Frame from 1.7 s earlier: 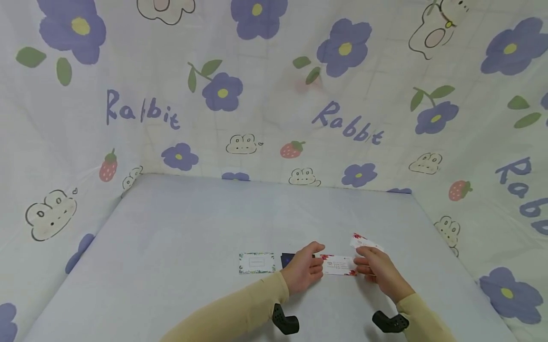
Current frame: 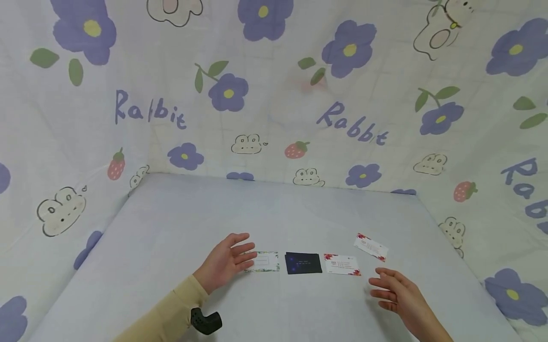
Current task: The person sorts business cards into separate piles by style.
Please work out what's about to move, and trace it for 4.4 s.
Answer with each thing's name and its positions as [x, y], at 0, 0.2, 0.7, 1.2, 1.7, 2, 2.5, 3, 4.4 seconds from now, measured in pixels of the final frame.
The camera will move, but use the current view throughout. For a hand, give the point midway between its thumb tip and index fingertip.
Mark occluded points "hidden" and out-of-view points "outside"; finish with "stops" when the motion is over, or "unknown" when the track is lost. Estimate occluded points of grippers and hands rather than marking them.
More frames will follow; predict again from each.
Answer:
left hand: [253, 230] [254, 230] [258, 230] [293, 217] [337, 211] [353, 214] [358, 216] stops
right hand: [373, 262] [374, 263] [373, 264] [387, 252] [394, 242] [392, 239] [393, 238] [390, 235] [388, 240]

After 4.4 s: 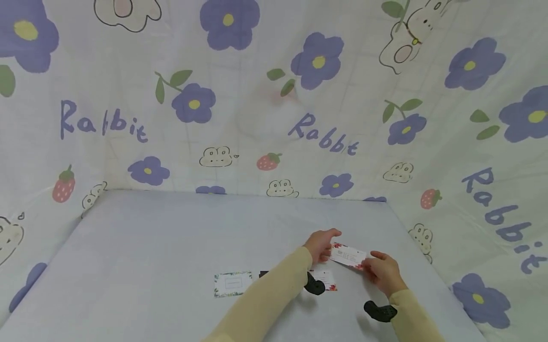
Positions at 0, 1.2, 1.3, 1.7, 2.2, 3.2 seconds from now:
white business card with red flowers: [348, 256] [336, 269] [332, 271] [324, 274] [319, 275] [319, 276]
left hand: [336, 229] [328, 239] [324, 240] [315, 244] [304, 244] [302, 246]
right hand: [363, 248] [352, 249] [349, 249] [340, 250] [336, 249] [334, 249]

